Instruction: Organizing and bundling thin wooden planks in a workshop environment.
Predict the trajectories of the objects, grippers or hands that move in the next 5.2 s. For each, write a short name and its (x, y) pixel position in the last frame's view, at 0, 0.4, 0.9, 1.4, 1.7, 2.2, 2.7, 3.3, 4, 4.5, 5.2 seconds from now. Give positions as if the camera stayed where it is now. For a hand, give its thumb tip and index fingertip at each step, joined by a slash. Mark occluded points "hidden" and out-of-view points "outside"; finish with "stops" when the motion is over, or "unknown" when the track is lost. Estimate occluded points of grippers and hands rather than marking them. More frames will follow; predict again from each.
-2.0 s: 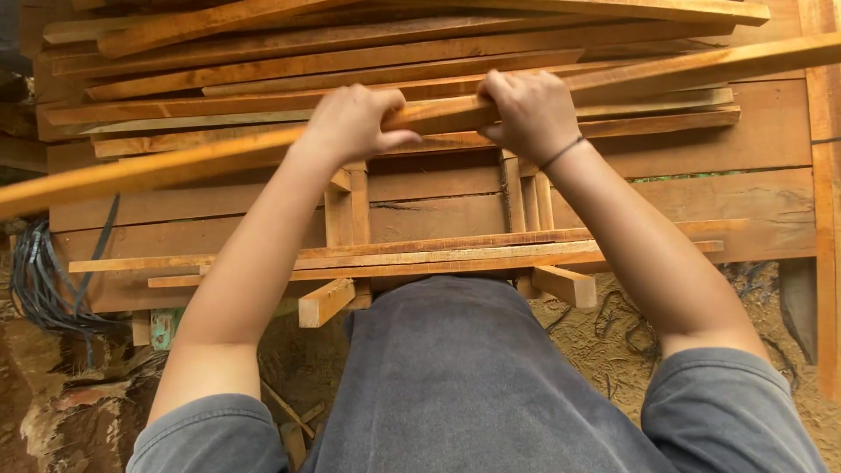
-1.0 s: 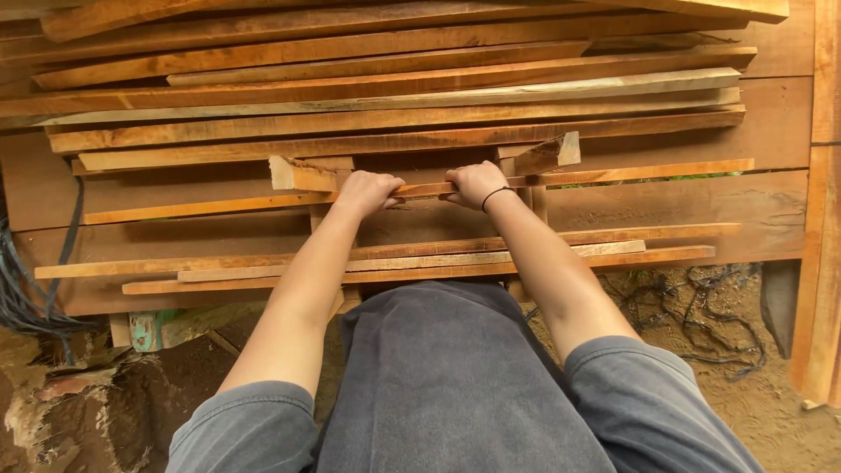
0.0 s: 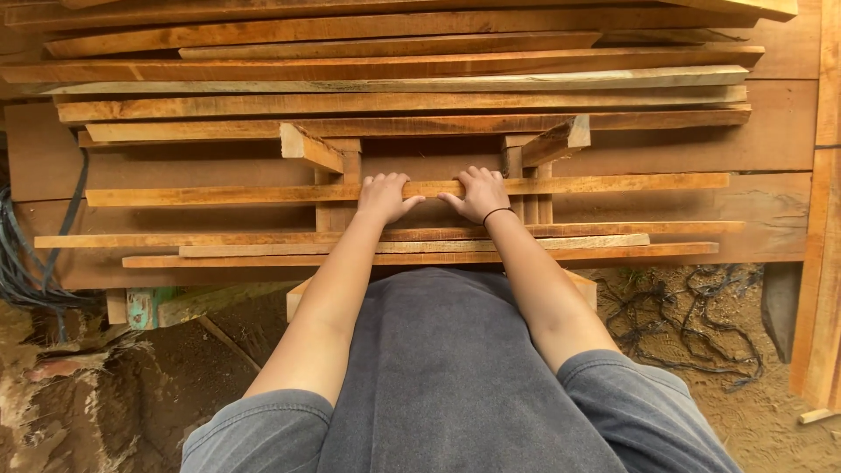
thin wooden plank with a dark edge: (418, 189) (416, 195) (414, 196) (416, 206) (420, 213) (417, 205) (409, 213) (408, 211) (407, 203) (403, 207) (426, 227)
left hand: (421, 197)/(407, 181) (414, 204)/(399, 193) (417, 193)/(401, 188) (414, 207)/(403, 191) (411, 221)/(405, 203) (410, 200)/(390, 195) (406, 215)/(394, 206) (415, 235)/(394, 199) (414, 247)/(400, 193) (425, 239)/(403, 194) (405, 18)/outside
right hand: (443, 194)/(458, 180) (444, 203)/(460, 186) (442, 192)/(458, 172) (448, 205)/(460, 192) (454, 219)/(462, 201) (459, 194)/(475, 195) (461, 211)/(468, 206) (445, 240)/(456, 198) (447, 245)/(452, 189) (447, 230)/(455, 196) (489, 16)/outside

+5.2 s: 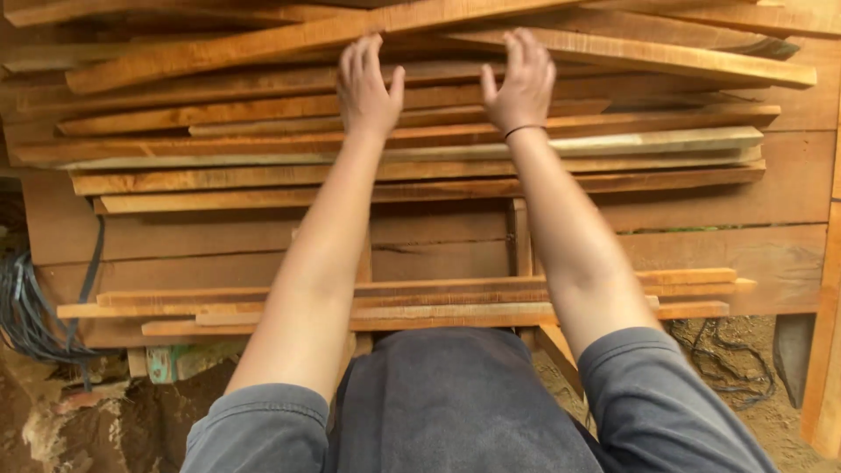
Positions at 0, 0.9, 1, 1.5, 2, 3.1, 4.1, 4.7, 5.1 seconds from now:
long orange wooden plank: (420, 14) (460, 97) (462, 139) (452, 222) (428, 234) (426, 244) (419, 261) (416, 269) (414, 279)
left hand: (400, 74)/(379, 42) (413, 123)/(394, 93) (413, 173)/(396, 153) (410, 243)/(415, 222) (391, 247)/(398, 233) (415, 254)/(399, 238) (415, 268)/(396, 249) (410, 276)/(396, 256) (410, 287)/(403, 271)
right hand: (486, 70)/(506, 40) (521, 98)/(539, 79) (521, 152)/(535, 122) (503, 235)/(507, 210) (470, 246)/(471, 229) (449, 256)/(472, 240) (450, 269)/(470, 250) (457, 275)/(469, 255) (459, 288)/(467, 273)

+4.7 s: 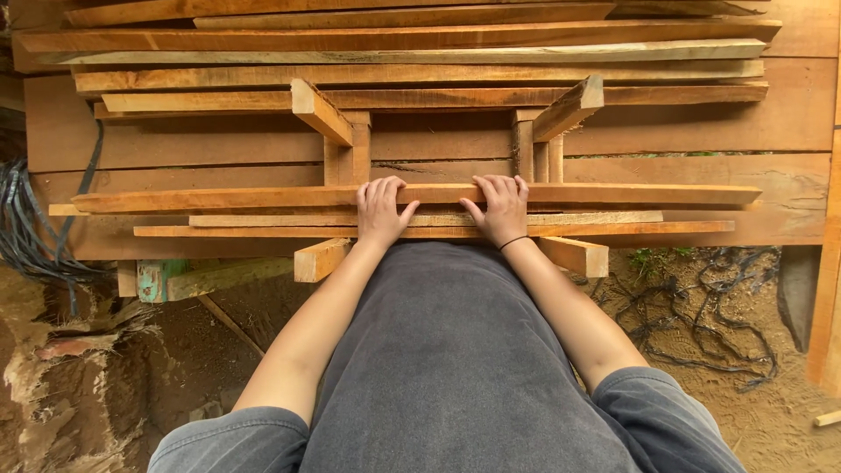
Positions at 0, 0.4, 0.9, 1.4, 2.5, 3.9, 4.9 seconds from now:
long orange wooden plank: (423, 194) (420, 203) (421, 212) (419, 214) (407, 216) (409, 214) (422, 224)
long reddish-brown wooden plank: (398, 37) (398, 37) (398, 37) (398, 37) (398, 37) (398, 37) outside
left hand: (417, 204)/(403, 183) (416, 211)/(410, 195) (406, 223)/(405, 203) (405, 224)/(403, 206) (381, 179)/(370, 173) (387, 184)/(381, 184) (390, 70)/(370, 34)
right hand: (463, 199)/(476, 178) (465, 213)/(473, 196) (471, 218)/(469, 200) (472, 224)/(471, 203) (457, 177)/(471, 171) (464, 184)/(478, 181) (467, 66)/(479, 33)

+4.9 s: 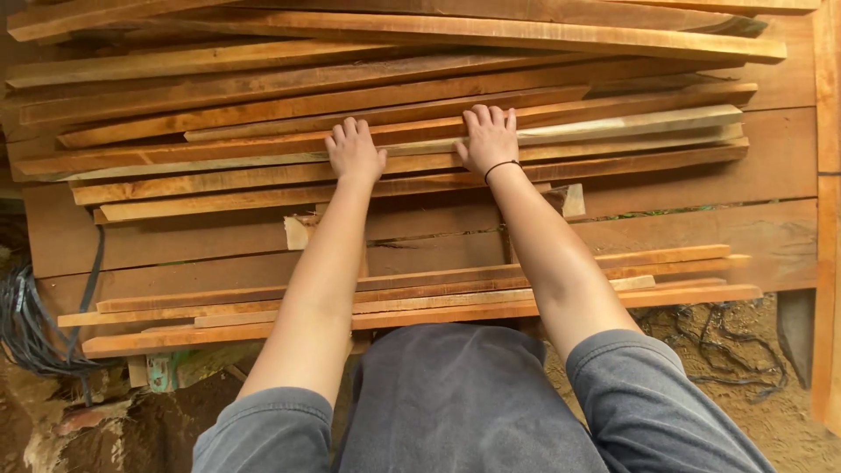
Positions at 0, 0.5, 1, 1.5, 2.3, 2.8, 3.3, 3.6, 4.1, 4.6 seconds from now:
long reddish-brown wooden plank: (407, 130) (417, 128) (445, 184) (442, 229) (424, 236) (425, 239) (426, 251) (421, 245) (418, 266) (418, 271)
left hand: (380, 152)/(357, 120) (373, 143)/(367, 129) (377, 198)/(374, 178) (389, 247)/(399, 225) (401, 246)/(401, 236) (412, 244)/(403, 231) (418, 238)/(402, 245) (407, 241)/(398, 240) (402, 263)/(397, 256) (404, 263)/(398, 260)
right hand: (457, 145)/(467, 112) (464, 131)/(472, 113) (512, 182)/(523, 162) (502, 232)/(505, 214) (459, 239)/(469, 229) (451, 244)/(463, 227) (448, 243)/(464, 238) (446, 252)/(464, 236) (449, 266)/(462, 253) (454, 263)/(462, 261)

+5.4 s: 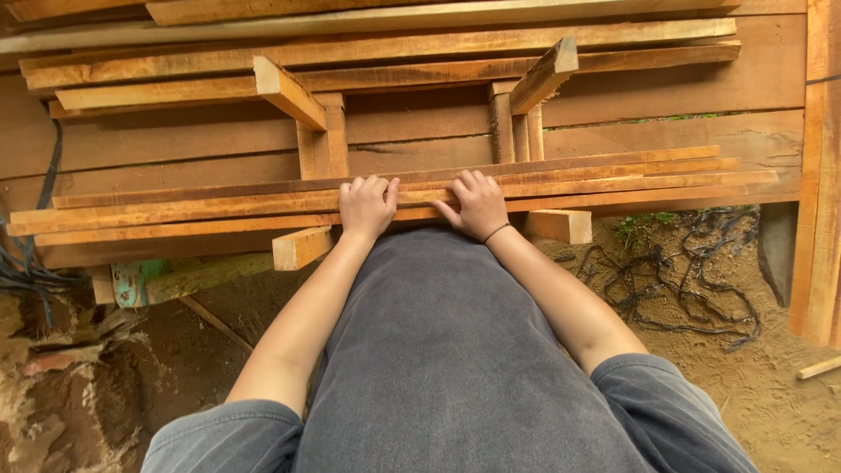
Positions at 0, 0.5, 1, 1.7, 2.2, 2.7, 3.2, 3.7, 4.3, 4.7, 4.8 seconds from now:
yellow-brown wooden plank: (384, 47) (384, 47) (384, 47) (384, 47) (384, 47) (384, 47) (384, 47) outside outside hidden hidden
left hand: (398, 179)/(387, 188) (398, 175)/(386, 184) (399, 199)/(395, 193) (400, 224)/(392, 196) (389, 223)/(389, 196) (398, 165)/(379, 162) (396, 159)/(383, 163) (392, 77)/(389, 57) (387, 34)/(378, 6) (403, 1)/outside (394, 48)/(380, 12)
right hand: (436, 200)/(449, 185) (431, 196)/(451, 179) (437, 204)/(444, 186) (442, 221)/(442, 190) (447, 222)/(440, 189) (436, 159)/(457, 162) (435, 148)/(448, 145) (469, 69)/(479, 43) (481, 24)/outside outside (496, 23)/outside

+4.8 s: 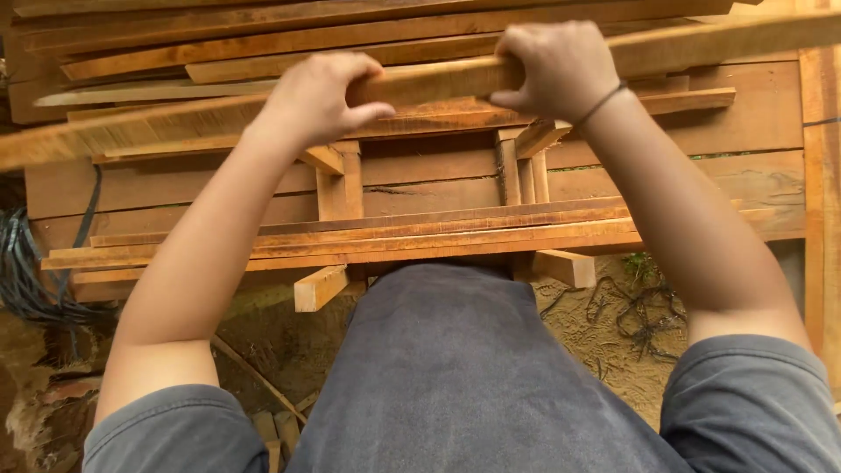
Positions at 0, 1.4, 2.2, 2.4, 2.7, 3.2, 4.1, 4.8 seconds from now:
yellow-brown wooden plank: (434, 81) (423, 194) (414, 202) (416, 203) (413, 206) (411, 214) (415, 226) (413, 231)
left hand: (389, 111)/(376, 80) (393, 206)/(394, 189) (402, 201)/(393, 192) (400, 198)/(391, 201) (396, 196)/(388, 200) (394, 200)/(387, 202) (392, 205)/(384, 215) (399, 214)/(391, 216)
right hand: (481, 87)/(512, 63) (459, 199)/(461, 184) (436, 207)/(454, 188) (439, 212)/(456, 194) (435, 199)/(449, 194) (437, 211)/(449, 195) (439, 211)/(456, 209) (434, 226)/(448, 213)

